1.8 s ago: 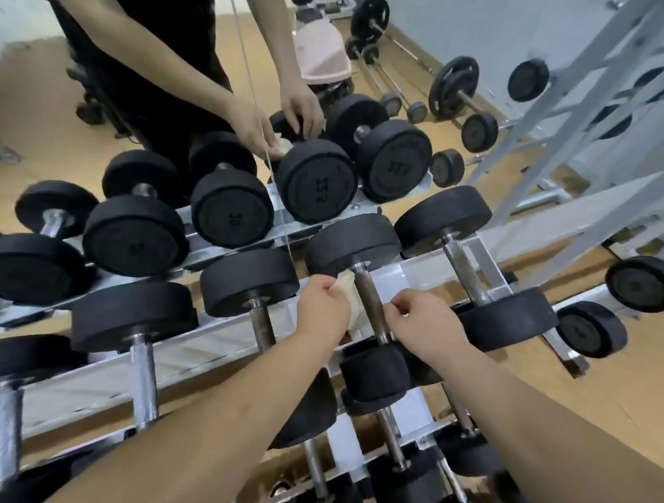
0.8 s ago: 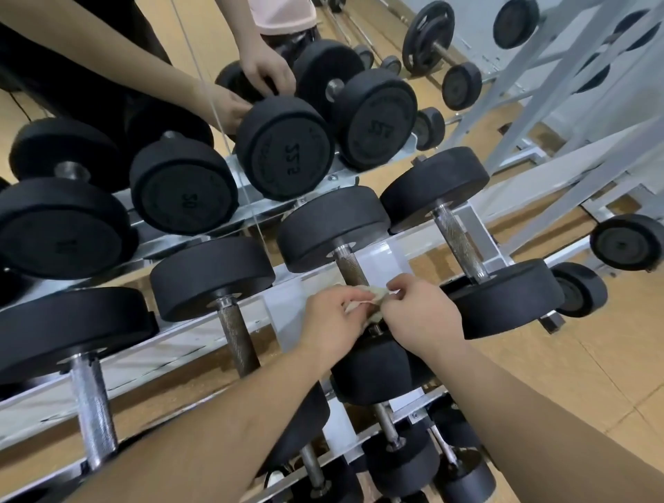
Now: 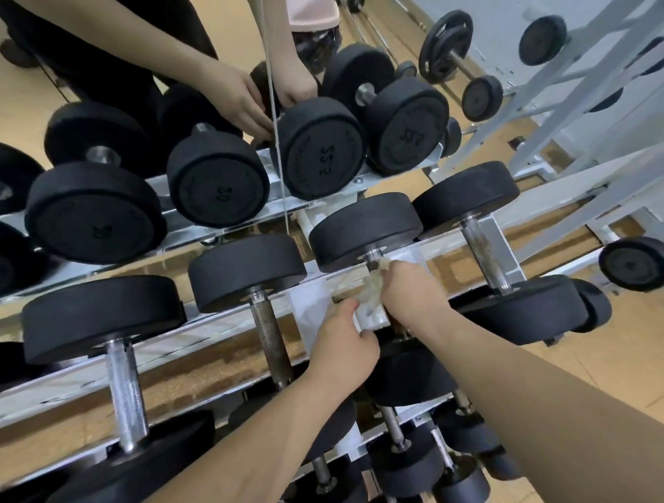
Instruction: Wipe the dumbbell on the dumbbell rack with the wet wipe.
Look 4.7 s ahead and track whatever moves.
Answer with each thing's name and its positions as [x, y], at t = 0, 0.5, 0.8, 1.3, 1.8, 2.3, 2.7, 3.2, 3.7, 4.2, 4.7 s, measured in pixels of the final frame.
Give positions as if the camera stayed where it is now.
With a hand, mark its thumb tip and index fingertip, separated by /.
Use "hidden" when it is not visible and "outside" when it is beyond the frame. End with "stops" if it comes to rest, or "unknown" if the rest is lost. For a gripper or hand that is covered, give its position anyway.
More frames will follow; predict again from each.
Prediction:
crumpled yellowish wet wipe: [370, 298] [403, 306] [400, 288] [375, 301] [433, 275] [487, 242] [488, 254] [481, 237] [522, 262] [494, 243] [506, 255]
left hand: [364, 329]/[363, 293] [391, 317]/[396, 324] [392, 321]/[386, 301] [393, 322]/[387, 304] [397, 319]/[385, 304] [543, 313]/[517, 310] [542, 308]/[513, 303] [542, 306]/[513, 302] [512, 267]/[528, 241] [486, 239]/[489, 231] [491, 253]/[502, 253]
right hand: [396, 280]/[391, 287] [418, 306]/[425, 317] [400, 275]/[393, 269] [394, 315]/[378, 319] [454, 275]/[448, 283] [505, 229]/[507, 243] [493, 245]/[510, 259] [486, 228]/[494, 245] [528, 245]/[539, 263] [548, 248]/[553, 274] [547, 254]/[553, 275]

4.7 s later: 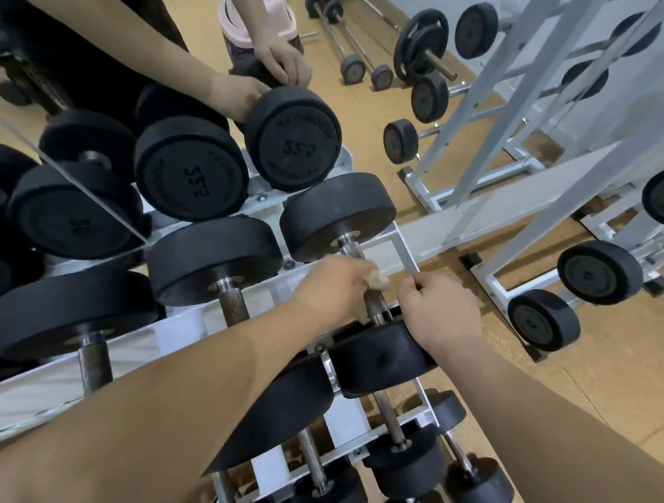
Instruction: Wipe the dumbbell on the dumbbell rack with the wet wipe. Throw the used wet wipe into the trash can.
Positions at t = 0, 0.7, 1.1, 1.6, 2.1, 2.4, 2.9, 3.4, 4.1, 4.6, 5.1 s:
crumpled yellowish wet wipe: [378, 281] [382, 285] [384, 288] [350, 314] outside outside hidden outside outside hidden hidden
left hand: [357, 280]/[377, 279] [344, 260]/[353, 249] [353, 285]/[372, 271] [333, 317]/[344, 305] outside outside unknown
right hand: [412, 280]/[413, 307] [415, 279]/[416, 309] [414, 280]/[414, 310] [421, 267]/[414, 281] outside outside outside outside outside outside unknown

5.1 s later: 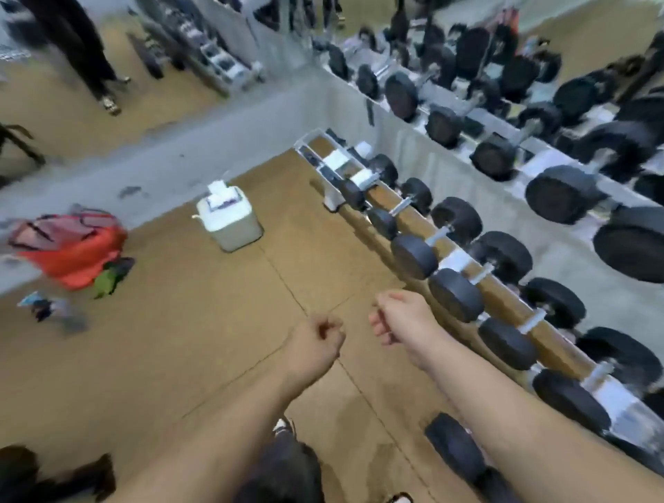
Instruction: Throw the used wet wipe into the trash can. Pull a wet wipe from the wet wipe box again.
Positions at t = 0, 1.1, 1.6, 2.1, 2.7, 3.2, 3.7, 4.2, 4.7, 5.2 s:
left hand: [339, 331]/[343, 338] [170, 160]/[173, 159] [198, 191]/[199, 189] [213, 194]/[210, 196] [207, 195]/[207, 198] [211, 193]/[209, 195] [205, 185]/[207, 181] [199, 177]/[200, 174] [208, 187]/[205, 189] [200, 177]/[201, 181]
right hand: [376, 296]/[376, 298] [179, 143]/[180, 149] [205, 189]/[208, 188] [216, 196]/[215, 192] [215, 194]/[215, 191] [215, 196]/[213, 192] [212, 198]/[212, 194] [209, 197]/[210, 194] [209, 191]/[211, 192] [207, 201]/[206, 194]

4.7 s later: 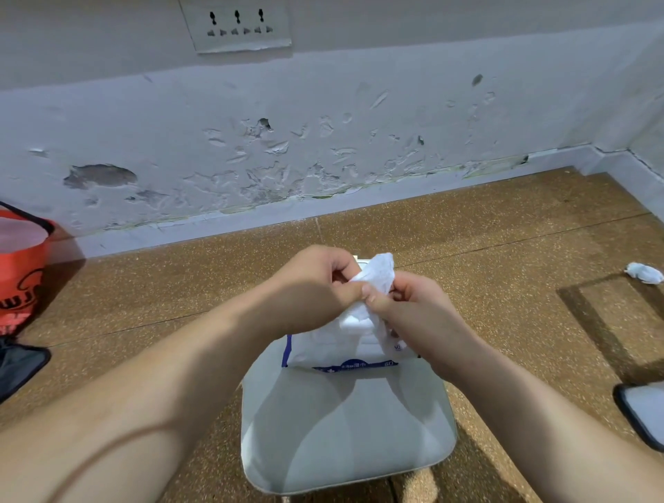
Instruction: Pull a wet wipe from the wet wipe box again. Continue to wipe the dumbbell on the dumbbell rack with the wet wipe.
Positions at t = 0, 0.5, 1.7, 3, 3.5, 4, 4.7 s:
white wet wipe: [373, 282] [360, 265] [492, 312] hidden hidden hidden hidden
left hand: [369, 287]/[357, 295] [362, 242]/[356, 257] [411, 229]/[477, 298] unknown
right hand: [365, 297]/[371, 309] [339, 341]/[353, 322] [540, 242]/[482, 259] unknown

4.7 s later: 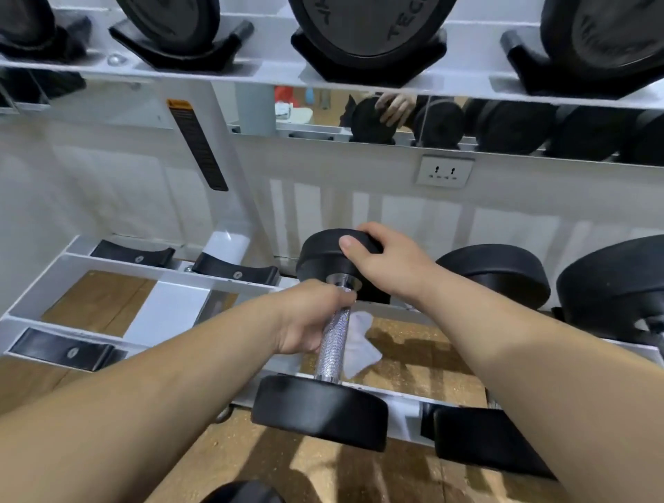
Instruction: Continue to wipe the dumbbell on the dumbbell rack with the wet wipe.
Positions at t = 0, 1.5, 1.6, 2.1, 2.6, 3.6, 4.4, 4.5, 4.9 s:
white wet wipe: [357, 342] [359, 350] [358, 346] [311, 338] [335, 298] [516, 329] [510, 318] [507, 321] [511, 330]
left hand: [356, 303]/[367, 317] [359, 332]/[351, 345] [363, 306]/[360, 320] [310, 314]/[304, 340] [330, 328]/[332, 306] [470, 346]/[506, 338] [496, 378]/[507, 354] [495, 377]/[508, 347] [490, 373]/[466, 325]
right hand: [344, 237]/[348, 245] [347, 235]/[350, 248] [348, 235]/[351, 248] [342, 241]/[362, 225] [429, 299]/[435, 327] [574, 397]/[538, 357] [523, 332]/[535, 343] [506, 319]/[518, 322] [511, 332]/[523, 348]

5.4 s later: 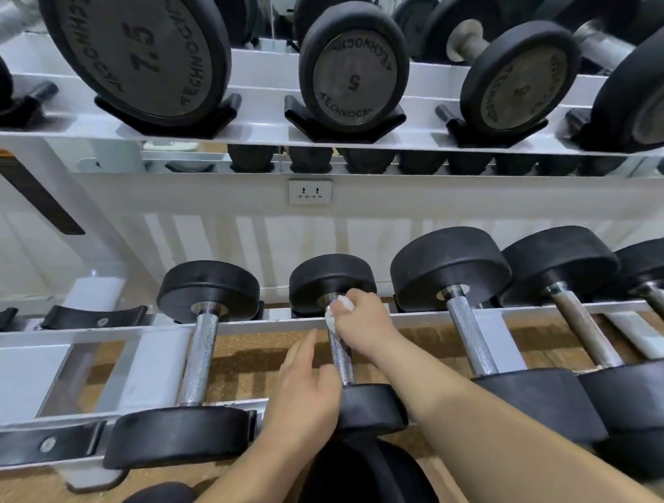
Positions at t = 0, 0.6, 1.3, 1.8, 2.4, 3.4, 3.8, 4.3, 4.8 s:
white wet wipe: [337, 310] [338, 348] [335, 328] [328, 366] [319, 366] [386, 359] [387, 346] [491, 274] hidden
left hand: [328, 361]/[317, 323] [337, 359]/[330, 316] [341, 322]/[347, 321] [327, 373]/[343, 377] [304, 375]/[323, 373] [368, 352]/[396, 348] [401, 340]/[387, 345] [492, 299]/[500, 289] [494, 338]/[459, 313]
right hand: [336, 302]/[345, 314] [332, 320]/[336, 348] [351, 274]/[341, 250] [352, 275]/[341, 249] [350, 276]/[341, 251] [447, 325]/[473, 357] [469, 319]/[496, 355] [502, 320]/[528, 345] [542, 324]/[565, 338]

